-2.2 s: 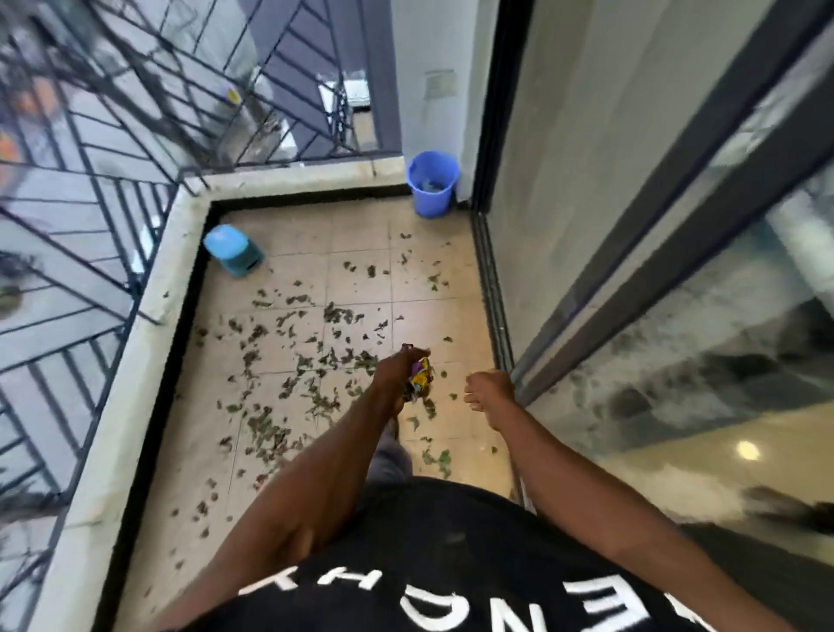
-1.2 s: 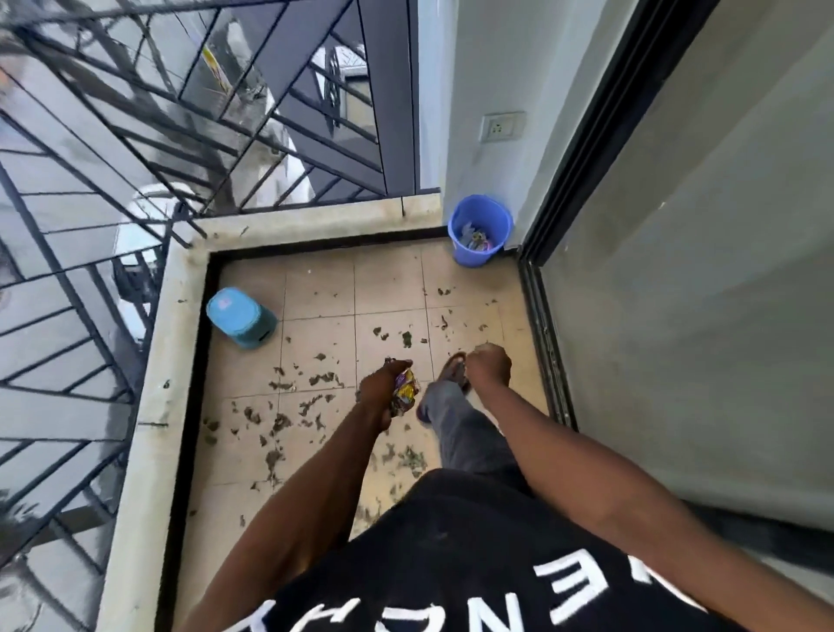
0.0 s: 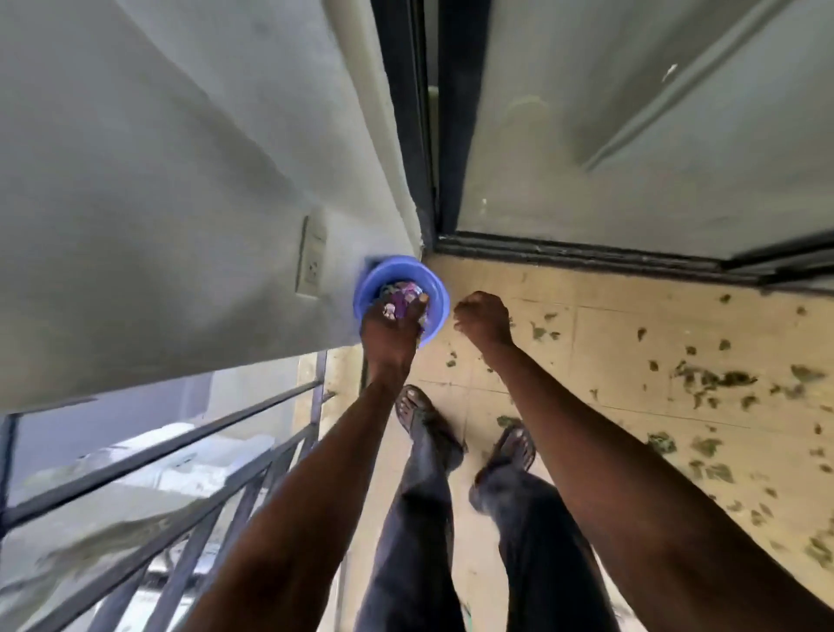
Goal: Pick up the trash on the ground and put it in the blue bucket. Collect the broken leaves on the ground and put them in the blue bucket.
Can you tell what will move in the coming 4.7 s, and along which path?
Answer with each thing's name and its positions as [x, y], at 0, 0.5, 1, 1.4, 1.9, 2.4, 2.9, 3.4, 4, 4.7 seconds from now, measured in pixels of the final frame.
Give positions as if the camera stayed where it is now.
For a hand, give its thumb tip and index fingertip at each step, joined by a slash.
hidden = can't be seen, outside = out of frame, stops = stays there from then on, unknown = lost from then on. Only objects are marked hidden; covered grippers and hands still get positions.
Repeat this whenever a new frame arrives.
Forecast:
handful of broken green leaves: hidden [467, 454] [467, 454] [467, 454] [466, 459] [487, 457] [471, 464] [463, 438] [462, 441] [468, 408]
left hand: [420, 302]/[414, 312] [407, 311]/[384, 306] [471, 445]/[474, 453] [450, 461]/[454, 465] [443, 444]/[446, 448] [454, 449]/[457, 453] [475, 449]/[480, 458] [466, 416]/[468, 428] [463, 423]/[466, 434] [471, 383]/[470, 398]
right hand: [463, 307]/[457, 313] [462, 347]/[462, 349] [516, 478]/[514, 477] [477, 486]/[477, 487] [469, 463]/[464, 457] [482, 463]/[477, 458] [472, 465]/[469, 464] [495, 432]/[511, 421] [506, 436]/[508, 435] [507, 418]/[500, 413]

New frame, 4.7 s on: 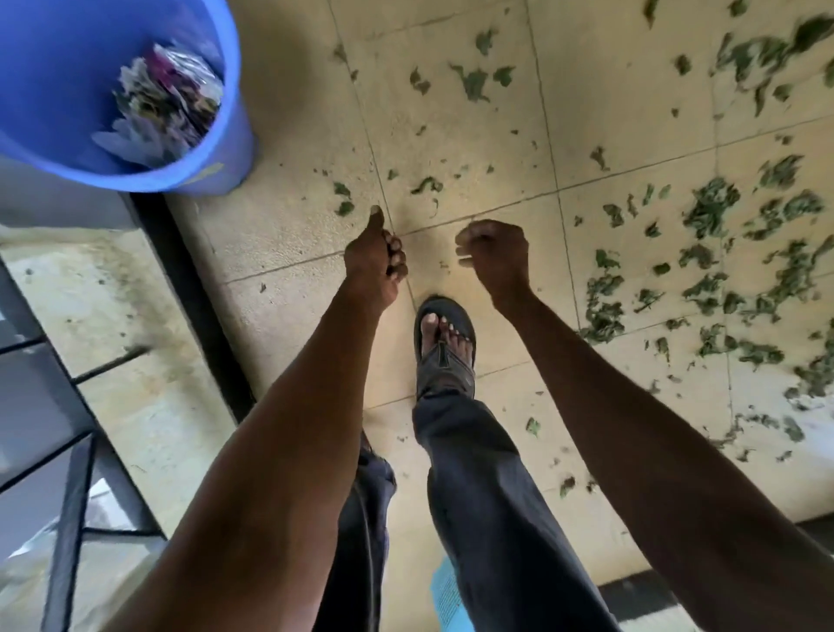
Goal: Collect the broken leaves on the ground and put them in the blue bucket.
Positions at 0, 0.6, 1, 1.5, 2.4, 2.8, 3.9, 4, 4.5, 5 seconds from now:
handful of broken green leaves: [391, 258] [321, 276] [313, 236] [351, 183] [409, 216] [416, 214] [454, 221] [458, 216] [468, 209] [433, 189]
left hand: [380, 211]/[387, 238] [294, 249]/[309, 270] [287, 206]/[300, 227] [329, 148]/[342, 171] [401, 175]/[406, 199] [409, 177]/[413, 199] [457, 191]/[467, 206] [461, 186]/[476, 202] [479, 186]/[490, 190] [432, 156]/[437, 173]
right hand: [474, 249]/[457, 243] [360, 287]/[351, 249] [338, 216]/[351, 168] [365, 294]/[358, 253] [492, 188]/[514, 151] [483, 139]/[532, 123] [540, 196]/[531, 184] [518, 192]/[515, 183] [477, 204]/[463, 196] [472, 164]/[514, 147]

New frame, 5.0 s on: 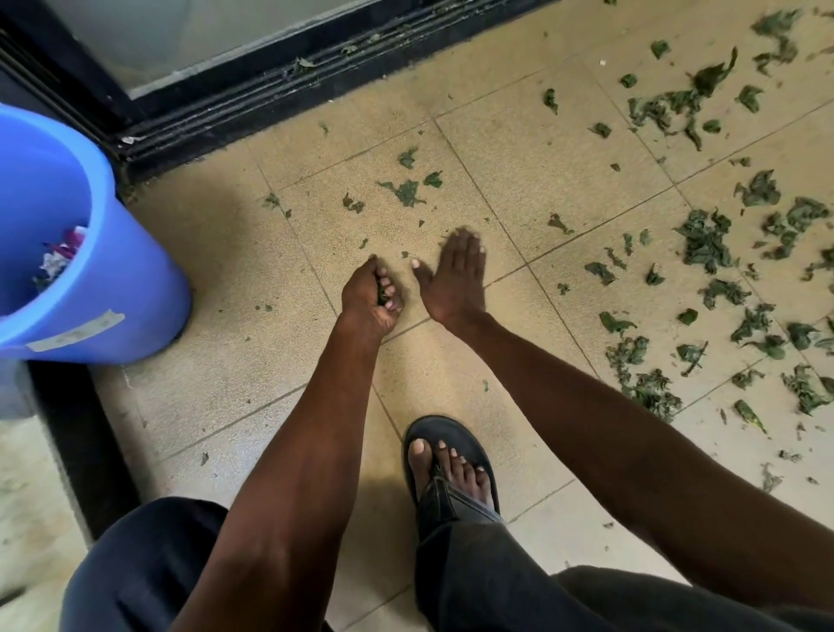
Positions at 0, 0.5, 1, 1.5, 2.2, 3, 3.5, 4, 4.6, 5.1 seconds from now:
handful of broken green leaves: [383, 291] [334, 276] [333, 275] [335, 273] [253, 343] [304, 306] [303, 281] stops
left hand: [377, 260]/[383, 274] [318, 241]/[331, 260] [323, 240]/[330, 258] [328, 238]/[333, 259] [217, 314]/[240, 333] [284, 278]/[299, 298] [295, 245]/[305, 273] [295, 247]/[303, 269] [305, 259]/[300, 267] [304, 257]/[301, 268]
right hand: [421, 257]/[462, 233] [402, 215]/[436, 189] [402, 145]/[428, 120] [314, 134]/[324, 105] [248, 243]/[235, 219] [407, 284]/[453, 257] [372, 209]/[416, 191] [359, 162]/[378, 137] [324, 242]/[310, 223] [355, 225]/[377, 192]

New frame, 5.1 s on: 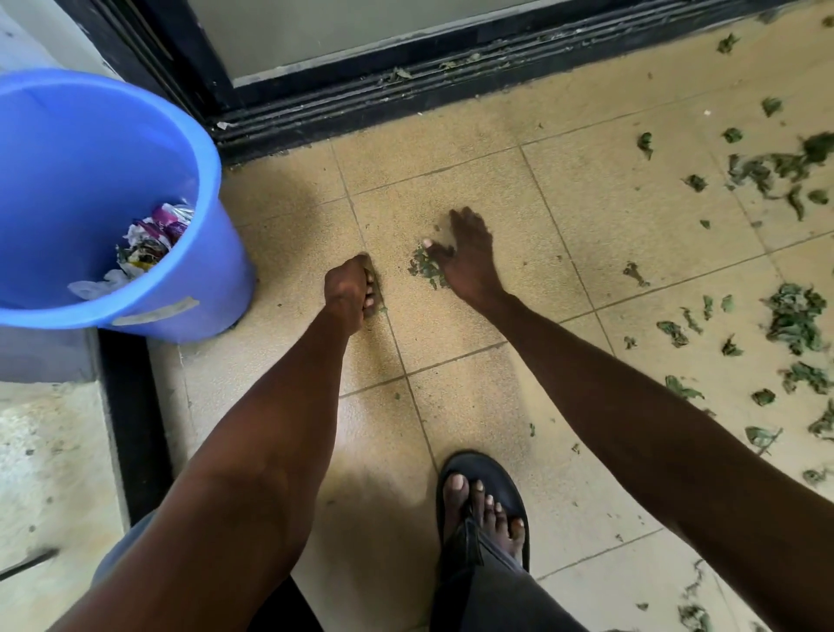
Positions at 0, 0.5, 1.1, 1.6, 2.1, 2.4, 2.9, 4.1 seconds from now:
handful of broken green leaves: [366, 287] [380, 324] [424, 343] [478, 347] [470, 345] [447, 336] [410, 326] [618, 438]
left hand: [370, 267]/[367, 278] [375, 289]/[381, 312] [423, 312]/[432, 331] [478, 328]/[493, 332] [470, 314]/[484, 327] [448, 303]/[447, 323] [407, 291]/[408, 308] [637, 413]/[653, 437]
right hand: [427, 244]/[453, 213] [448, 296]/[434, 280] [500, 332]/[485, 320] [498, 338]/[475, 322] [492, 342]/[480, 334] [518, 317]/[563, 299] [435, 294]/[438, 263] [661, 459]/[639, 436]

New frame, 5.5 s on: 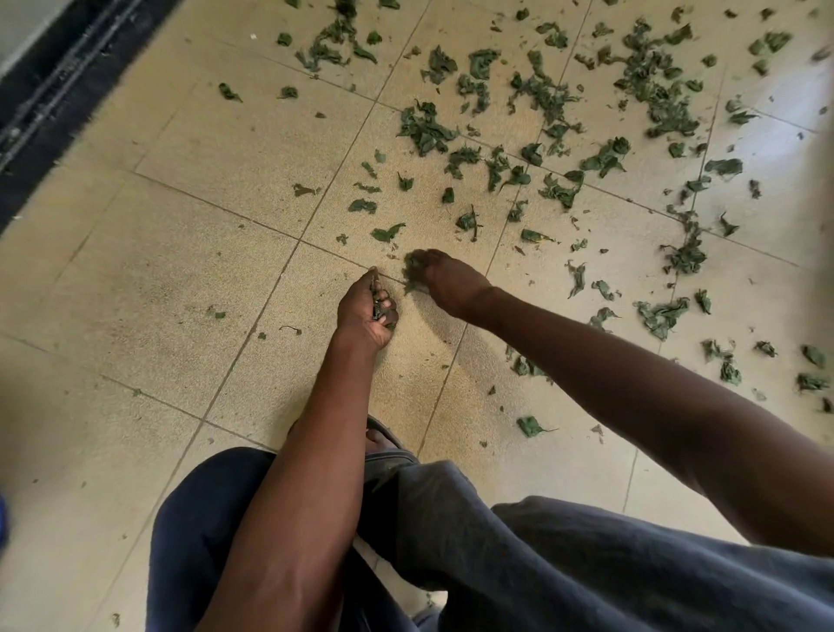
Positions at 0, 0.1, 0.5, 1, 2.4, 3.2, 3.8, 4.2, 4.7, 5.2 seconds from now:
handful of broken green leaves: [380, 306] [383, 307] [408, 302] [392, 295] [265, 281] [185, 342] [284, 312] [368, 292] [451, 298] [469, 310]
left hand: [380, 273]/[378, 287] [383, 274]/[381, 289] [399, 263]/[419, 277] [400, 263]/[412, 259] [252, 251]/[259, 260] [168, 323]/[172, 330] [275, 286]/[280, 294] [365, 266]/[367, 277] [457, 270]/[457, 281] [484, 281]/[481, 295]
right hand: [430, 280]/[406, 268] [436, 285]/[424, 278] [432, 265]/[423, 265] [404, 278]/[392, 277] [314, 249]/[310, 231] [253, 342]/[217, 320] [388, 338]/[364, 310] [435, 294]/[435, 258] [515, 424]/[491, 383] [475, 448]/[452, 410]

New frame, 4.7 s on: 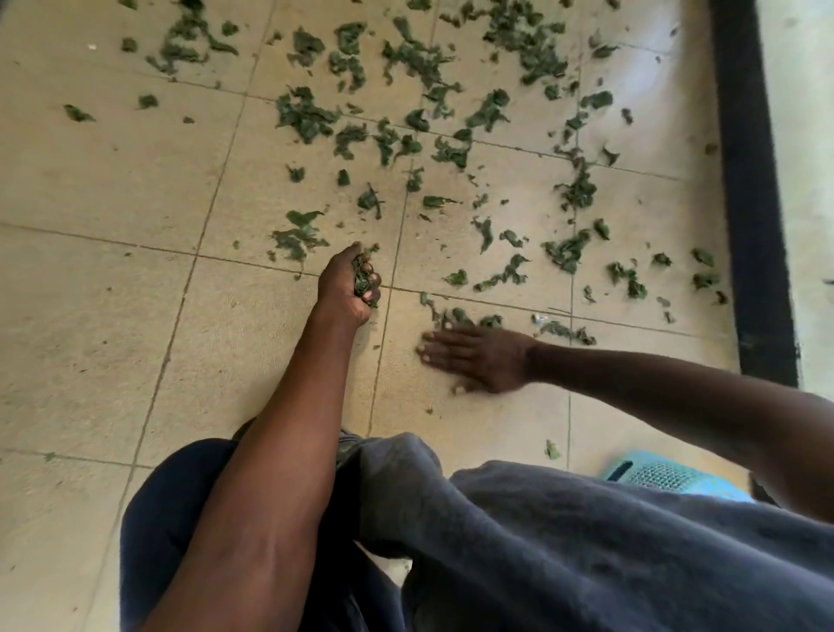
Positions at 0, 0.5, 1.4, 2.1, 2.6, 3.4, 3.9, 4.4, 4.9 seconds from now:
handful of broken green leaves: [364, 278] [381, 286] [468, 324] [469, 306] [471, 280] [446, 264] [423, 263] [433, 268] [435, 272]
small pile of broken green leaves: [495, 276] [495, 276] [495, 276] [495, 276] [495, 276] [514, 249] [485, 217] [473, 232] [458, 267]
left hand: [363, 249]/[364, 260] [390, 254]/[389, 268] [485, 298]/[484, 311] [485, 279]/[484, 290] [486, 253]/[485, 263] [455, 237]/[457, 246] [425, 233]/[426, 243] [436, 240]/[437, 249] [438, 246]/[438, 255]
right hand: [452, 384]/[423, 351] [418, 416]/[390, 386] [566, 409]/[596, 443] [581, 317]/[614, 338] [583, 270]/[613, 284] [499, 264]/[535, 282] [490, 201]/[520, 186] [470, 228]/[467, 228] [473, 276]/[456, 257]

